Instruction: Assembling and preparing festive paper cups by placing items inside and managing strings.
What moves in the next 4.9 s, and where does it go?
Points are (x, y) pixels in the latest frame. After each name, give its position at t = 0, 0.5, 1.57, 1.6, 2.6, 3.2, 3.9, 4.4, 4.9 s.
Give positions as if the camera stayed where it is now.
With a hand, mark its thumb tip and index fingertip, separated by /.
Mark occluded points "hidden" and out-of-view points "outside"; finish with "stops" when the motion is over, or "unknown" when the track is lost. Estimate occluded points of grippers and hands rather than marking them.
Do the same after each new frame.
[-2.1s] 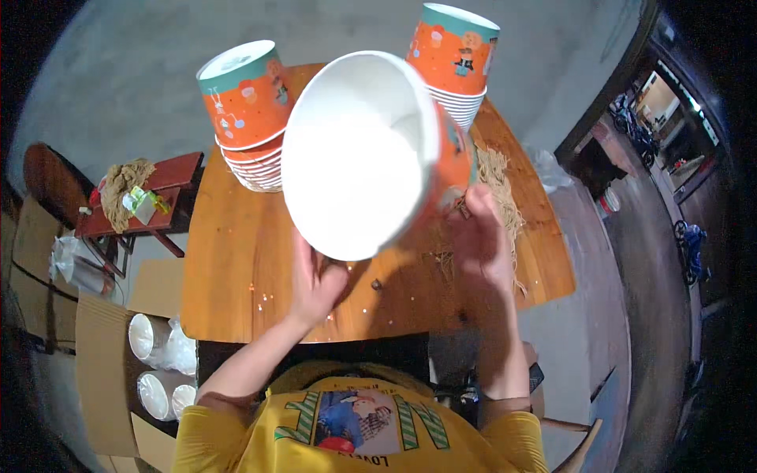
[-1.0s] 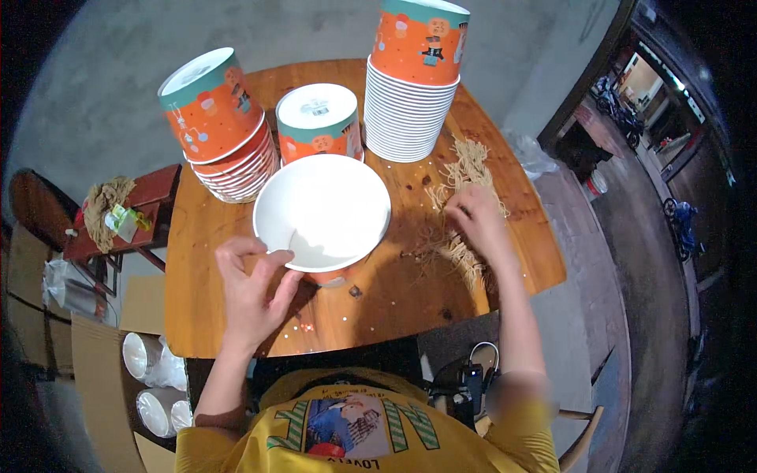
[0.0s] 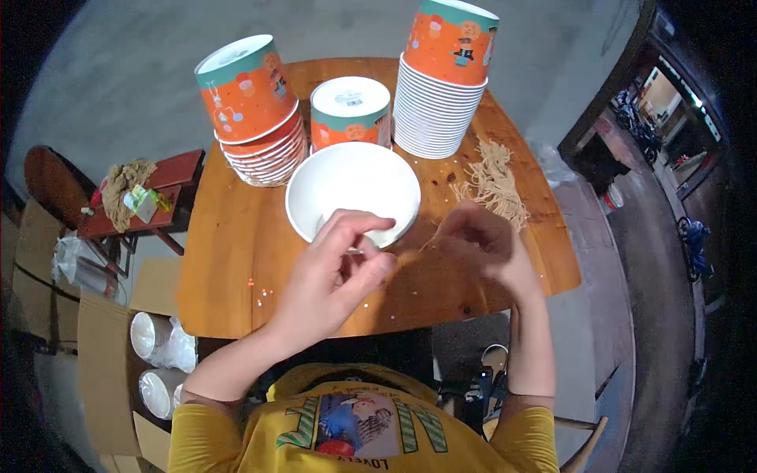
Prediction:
piece of tan twine: (420, 248) (394, 279) (399, 252) (399, 251) (385, 244) (385, 220) (403, 227) (409, 223) (420, 218)
left hand: (390, 263)/(390, 235) (372, 293)/(371, 288) (373, 255)/(369, 242) (372, 254)/(367, 241) (376, 236)/(373, 220) (379, 206)/(371, 210) (402, 226)/(406, 227) (403, 231)/(408, 231) (412, 229)/(416, 228)
right hand: (445, 240)/(447, 237) (416, 281)/(416, 273) (403, 263)/(403, 272) (399, 261)/(401, 268) (396, 241)/(399, 241) (391, 244)/(396, 243) (405, 230)/(398, 233) (435, 187)/(422, 191) (405, 243)/(418, 244)

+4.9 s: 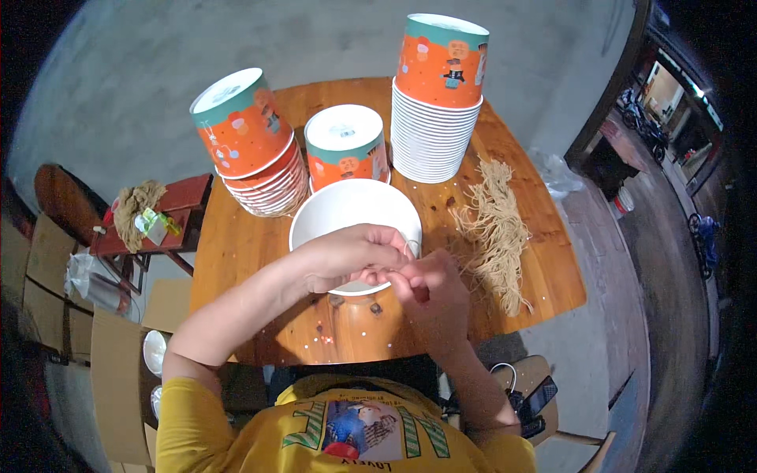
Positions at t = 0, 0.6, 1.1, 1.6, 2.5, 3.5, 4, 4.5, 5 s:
piece of tan twine: (412, 251) (404, 249) (393, 260) (396, 259) (398, 265) (398, 264) (402, 262) (402, 266) (403, 269)
left hand: (404, 263)/(407, 262) (395, 262)/(398, 251) (389, 268)/(393, 254) (389, 268)/(387, 250) (391, 273)/(389, 268) (391, 271)/(391, 265) (395, 272)/(395, 260) (398, 273)/(400, 256) (396, 272)/(404, 260)
right hand: (398, 275)/(410, 277) (411, 273)/(416, 261) (403, 268)/(414, 268) (402, 272)/(410, 269) (405, 268)/(411, 268) (402, 278)/(409, 272) (405, 277)/(411, 274) (412, 270)/(414, 271) (412, 273)/(414, 272)

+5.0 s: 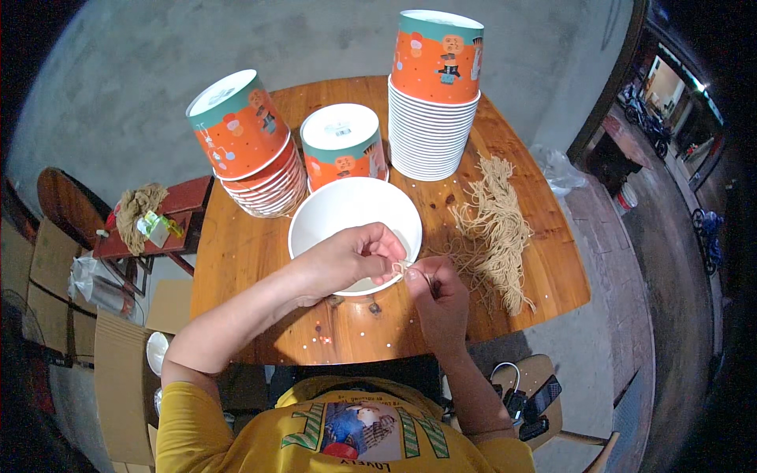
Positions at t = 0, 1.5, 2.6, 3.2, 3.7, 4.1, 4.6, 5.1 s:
left hand: (393, 272)/(401, 260) (409, 268)/(405, 270) (402, 274)/(404, 270) (397, 274)/(398, 259) (392, 274)/(390, 269) (394, 272)/(390, 268) (395, 270)/(391, 266) (389, 272)/(391, 263)
right hand: (410, 272)/(413, 271) (417, 254)/(417, 244) (407, 282)/(410, 279) (403, 278)/(416, 275) (409, 275)/(418, 267) (404, 280)/(416, 271) (400, 285)/(411, 274) (407, 279)/(414, 274)

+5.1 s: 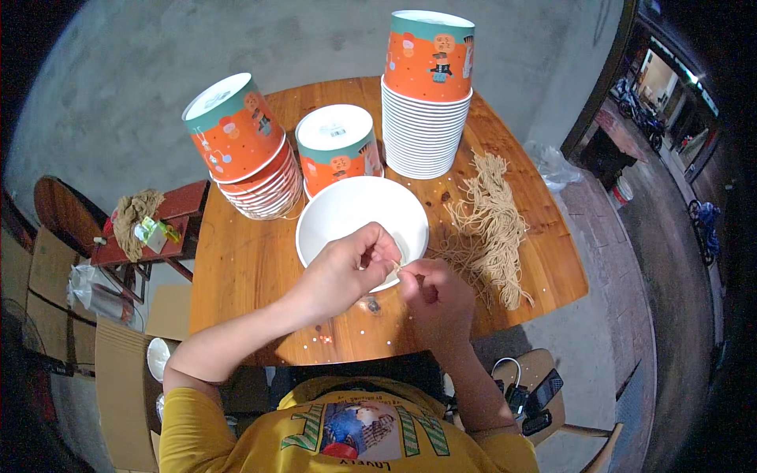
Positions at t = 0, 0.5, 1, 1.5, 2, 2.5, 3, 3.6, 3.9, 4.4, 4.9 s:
orange paper cup with white interior: (362, 233) (362, 233) (362, 233) (362, 233) (362, 233) (362, 233) (362, 233) (362, 233) (362, 233) (362, 233) (382, 237)
left hand: (387, 269)/(389, 260) (390, 269)/(390, 259) (394, 268)/(390, 262) (398, 265)/(398, 242) (402, 272)/(403, 246) (398, 271)/(395, 268) (394, 266)/(388, 264) (400, 267)/(391, 264) (400, 269)/(394, 265) (386, 265)/(381, 259) (376, 298)/(370, 288)
right hand: (405, 276)/(411, 270) (407, 276)/(411, 269) (406, 274)/(411, 271) (413, 272)/(419, 262) (411, 275)/(417, 268) (413, 279)/(420, 272) (416, 281)/(422, 275) (417, 277)/(420, 269) (413, 277)/(420, 275) (421, 296)/(426, 287) (416, 242)/(412, 241)

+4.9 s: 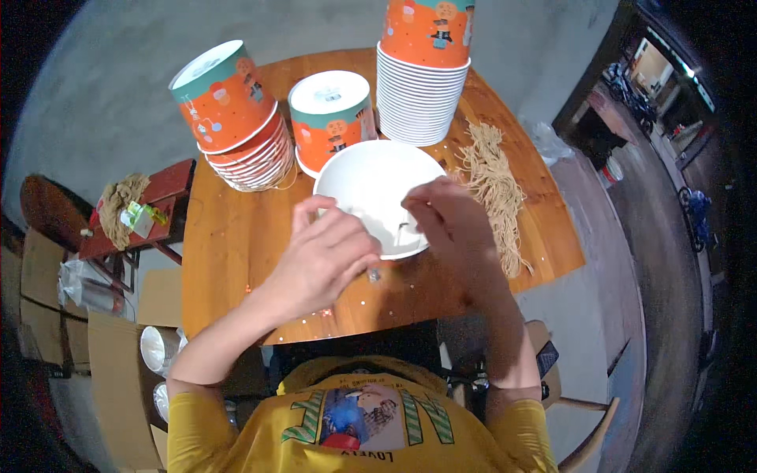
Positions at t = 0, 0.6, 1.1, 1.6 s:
piece of tan twine: (402, 227) (398, 216) (388, 224) (383, 225)
right hand: (416, 205)/(411, 205) (418, 181)/(417, 184) (406, 178)/(407, 181) (396, 195)/(403, 195)

